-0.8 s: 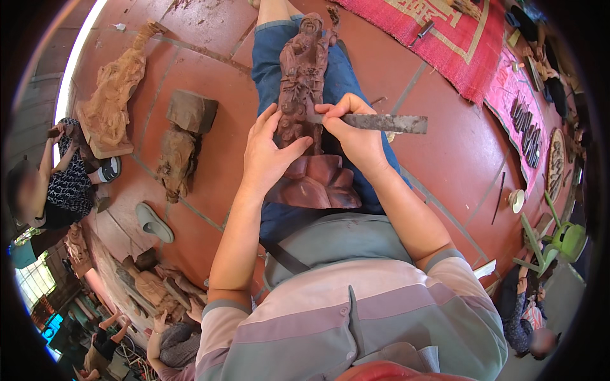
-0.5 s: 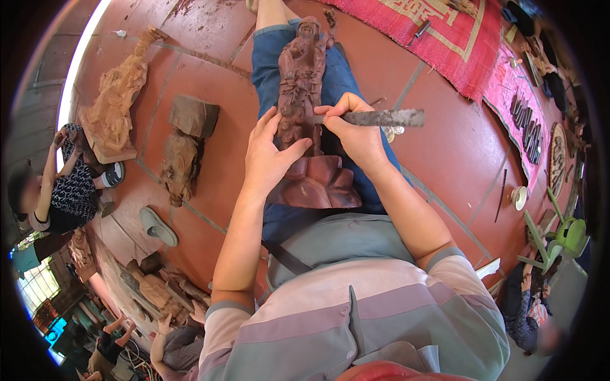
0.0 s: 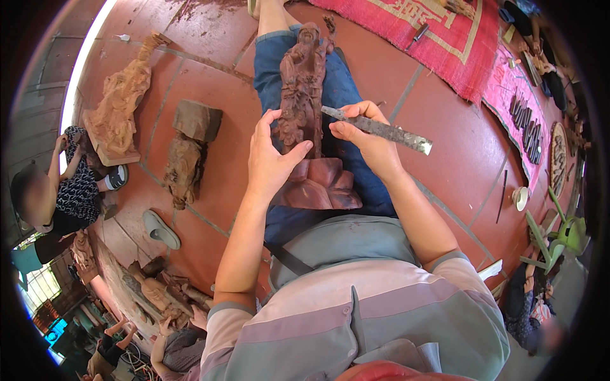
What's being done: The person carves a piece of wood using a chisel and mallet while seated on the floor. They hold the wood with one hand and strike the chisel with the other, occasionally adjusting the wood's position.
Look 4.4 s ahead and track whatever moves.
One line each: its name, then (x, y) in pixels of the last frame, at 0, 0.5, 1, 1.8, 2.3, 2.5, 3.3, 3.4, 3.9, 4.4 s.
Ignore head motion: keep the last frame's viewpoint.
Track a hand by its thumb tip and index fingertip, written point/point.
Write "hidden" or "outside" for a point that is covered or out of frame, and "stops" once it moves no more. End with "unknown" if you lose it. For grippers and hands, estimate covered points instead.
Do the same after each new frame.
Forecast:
flat metal carving chisel: (377, 129) (349, 148) (352, 143) (353, 148) (355, 141) (363, 143) (359, 151) (359, 147) stops
right hand: (341, 121)/(347, 115) (313, 124)/(325, 125) (318, 122)/(327, 123) (317, 129)/(327, 129) (318, 123)/(328, 127) (319, 125)/(328, 128) (319, 133)/(328, 136) (315, 130)/(324, 132) stops

